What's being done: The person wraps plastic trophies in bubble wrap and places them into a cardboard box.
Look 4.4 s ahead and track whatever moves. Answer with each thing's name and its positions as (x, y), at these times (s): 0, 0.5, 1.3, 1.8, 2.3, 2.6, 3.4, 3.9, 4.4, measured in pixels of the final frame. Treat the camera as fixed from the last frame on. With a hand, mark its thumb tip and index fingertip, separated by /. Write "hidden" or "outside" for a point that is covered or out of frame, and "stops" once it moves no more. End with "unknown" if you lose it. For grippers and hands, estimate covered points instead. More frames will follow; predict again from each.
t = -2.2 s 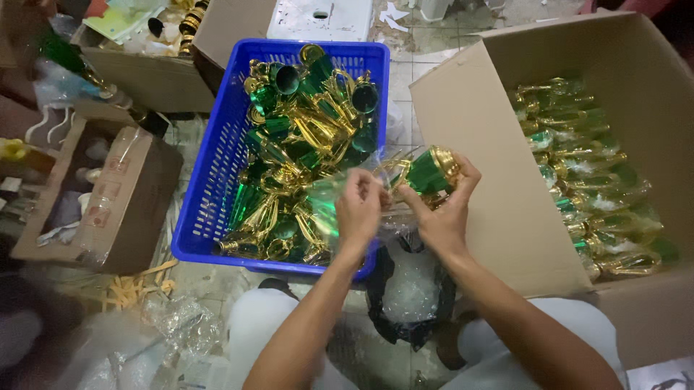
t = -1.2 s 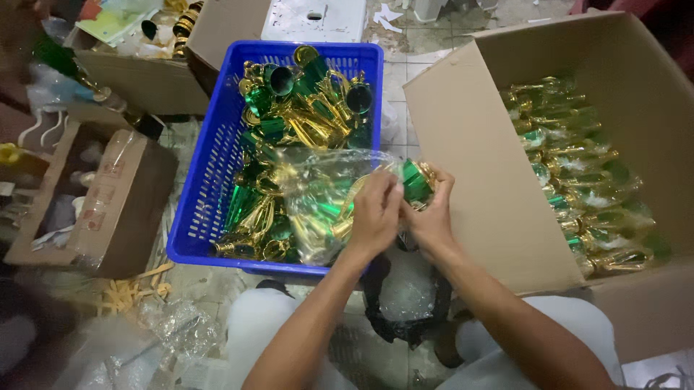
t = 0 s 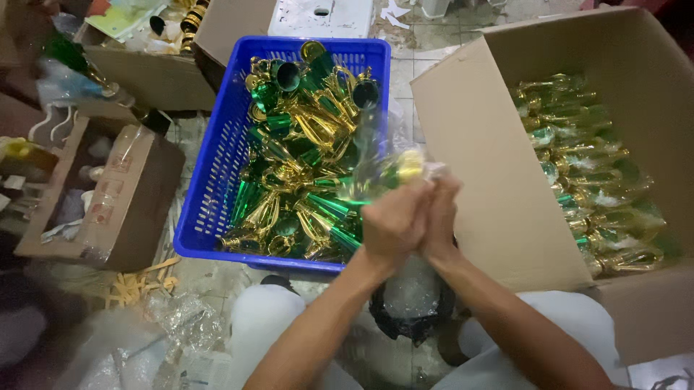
green and gold plastic trophy: (390, 173) (431, 158) (484, 149) (419, 172) (435, 153) (460, 148) (451, 152) (391, 174) (428, 162)
clear plastic wrapping bag: (385, 160) (432, 160) (480, 146) (406, 151) (443, 155) (464, 150) (453, 144) (401, 144) (433, 165)
left hand: (432, 198)/(433, 194) (417, 203)/(424, 214) (384, 183)/(382, 190) (472, 166)/(458, 156) (494, 236)/(491, 251) (406, 182)/(402, 189) (506, 221)/(457, 178) (494, 173)/(468, 152) (516, 209)/(490, 225)
right hand: (448, 181)/(417, 195) (511, 166)/(485, 145) (500, 159)/(574, 149) (457, 173)/(467, 173) (427, 186)/(439, 180) (433, 188)/(450, 178) (452, 222)/(480, 209) (447, 212)/(484, 196) (425, 178)/(477, 154)

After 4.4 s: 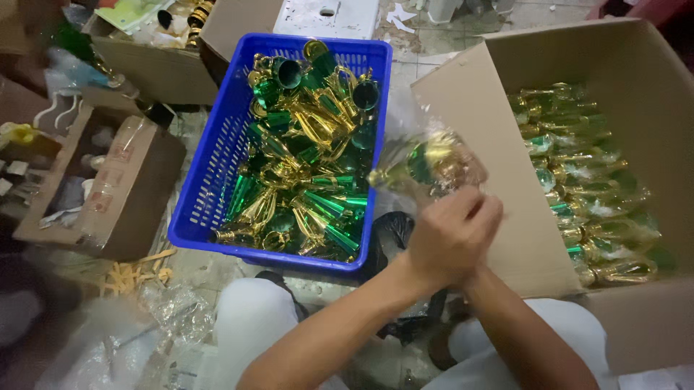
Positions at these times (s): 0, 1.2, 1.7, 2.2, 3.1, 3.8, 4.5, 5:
green and gold plastic trophy: (425, 163) (398, 175) (404, 221) (388, 225) (434, 224) (403, 201) (398, 203) (420, 223)
clear plastic wrapping bag: (428, 165) (411, 181) (413, 217) (403, 214) (423, 228) (408, 224) (401, 209) (418, 228)
left hand: (505, 209)/(480, 224) (430, 206)/(422, 208) (404, 238)/(387, 173) (388, 219)/(377, 176) (411, 235)/(397, 180) (394, 200)/(404, 189) (412, 227)/(427, 224) (389, 200)/(406, 190)
right hand: (421, 178)/(474, 156) (414, 200)/(424, 207) (397, 247)/(406, 182) (424, 240)/(440, 225) (437, 199)/(455, 216) (419, 211)/(429, 218) (407, 205)/(412, 192) (432, 204)/(433, 194)

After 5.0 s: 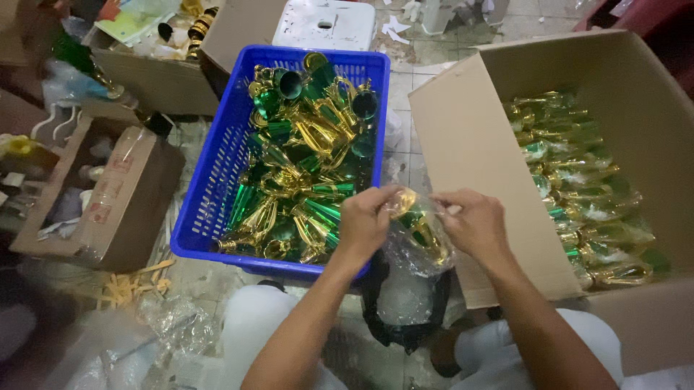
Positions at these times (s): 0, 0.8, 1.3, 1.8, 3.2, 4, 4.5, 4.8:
green and gold plastic trophy: (421, 230) (440, 241) (465, 248) (421, 228) (433, 293) (436, 262) (439, 263) (421, 265)
clear plastic wrapping bag: (419, 234) (440, 237) (452, 240) (428, 227) (424, 289) (428, 261) (431, 262) (419, 267)
left hand: (389, 207)/(406, 197) (388, 225)/(406, 202) (413, 238)/(414, 234) (401, 213)/(394, 219) (449, 252)/(446, 235) (424, 230)/(410, 196) (420, 224)/(433, 221) (419, 223)/(419, 245)
right hand: (432, 210)/(432, 201) (488, 223)/(487, 239) (504, 216)/(507, 241) (498, 245)/(495, 248) (450, 246)/(448, 257) (458, 228)/(443, 237) (462, 222)/(448, 227) (438, 229)/(434, 218)

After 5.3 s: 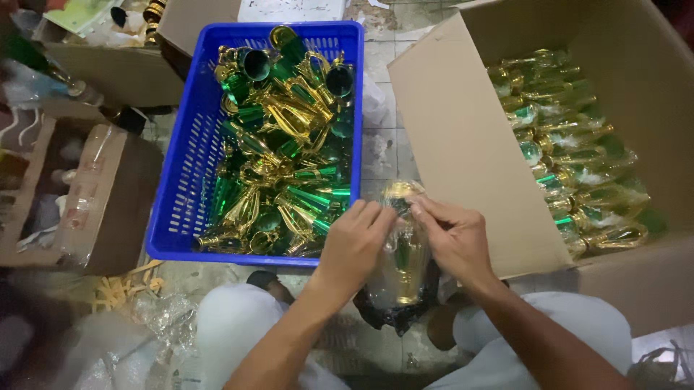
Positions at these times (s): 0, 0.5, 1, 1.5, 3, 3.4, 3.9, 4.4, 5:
green and gold plastic trophy: (406, 241) (385, 230) (388, 225) (396, 203) (383, 195) (387, 214) (389, 204) (380, 198) (386, 198)
clear plastic wrapping bag: (401, 246) (387, 234) (389, 230) (394, 206) (383, 195) (387, 212) (388, 204) stops
left hand: (399, 229)/(393, 229) (396, 241)/(396, 237) (398, 227)/(404, 222) (387, 170)/(395, 162) (387, 188)/(386, 189) (385, 182)/(384, 185) (378, 175)/(374, 184) (378, 186)/(373, 184) (377, 182)/(376, 183)
right hand: (414, 213)/(409, 199) (401, 246)/(395, 251) (390, 224)/(395, 234) (383, 181)/(384, 197) (394, 170)/(380, 157) (389, 189)/(378, 157) (388, 180)/(389, 167) (386, 180)/(376, 171) (392, 180)/(387, 175)

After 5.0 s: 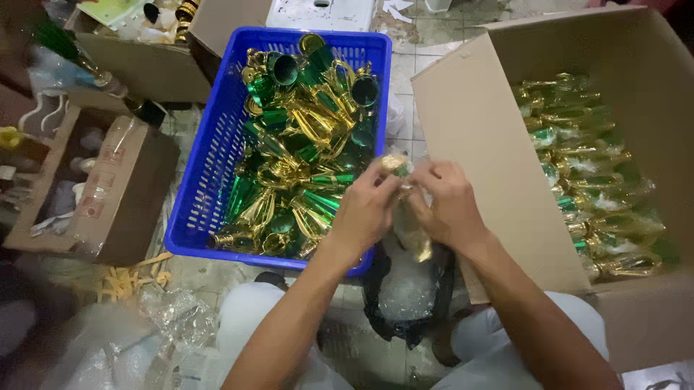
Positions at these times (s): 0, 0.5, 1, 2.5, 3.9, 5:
green and gold plastic trophy: (408, 211) (426, 222) (415, 214) (395, 216) (374, 230) (388, 238)
clear plastic wrapping bag: (408, 213) (420, 222) (413, 216) (396, 217) (374, 230) (388, 238)
left hand: (400, 195)/(399, 195) (407, 194)/(403, 198) (407, 197)/(411, 197) (397, 205)/(395, 199) (362, 203)/(363, 213) (375, 205)/(373, 214)
right hand: (415, 193)/(410, 188) (420, 195)/(420, 175) (430, 207)/(418, 183) (408, 202)/(407, 202) (381, 224)/(386, 211) (384, 216)/(392, 232)

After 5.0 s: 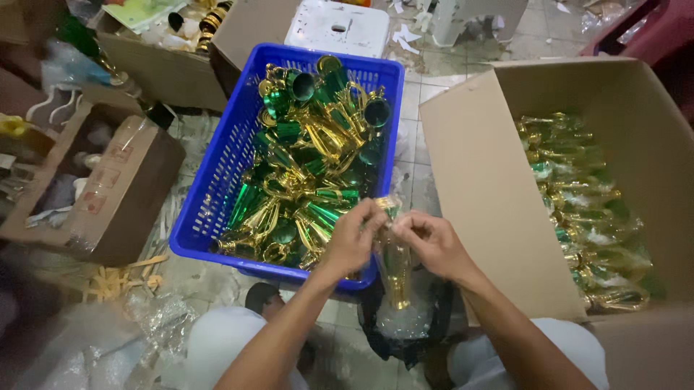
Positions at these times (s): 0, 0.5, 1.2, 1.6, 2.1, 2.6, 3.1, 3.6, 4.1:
green and gold plastic trophy: (395, 253) (396, 243) (401, 240) (395, 247) (400, 244) (408, 226) (401, 228) (405, 256) (408, 244)
clear plastic wrapping bag: (395, 253) (396, 243) (401, 240) (395, 247) (400, 244) (408, 226) (401, 228) (405, 256) (408, 244)
left hand: (383, 220)/(380, 229) (410, 231)/(394, 238) (401, 222)/(407, 219) (403, 230)/(408, 225) (401, 223)/(401, 226) (402, 215)/(401, 217) (402, 218)/(398, 219) (410, 226)/(405, 227) (406, 227)/(400, 229)
right hand: (393, 231)/(399, 247) (393, 234)/(401, 235) (399, 230)/(406, 243) (412, 219)/(413, 238) (402, 233)/(413, 226) (403, 216)/(404, 215) (408, 221)/(405, 216) (408, 239)/(412, 241) (410, 234)/(420, 228)

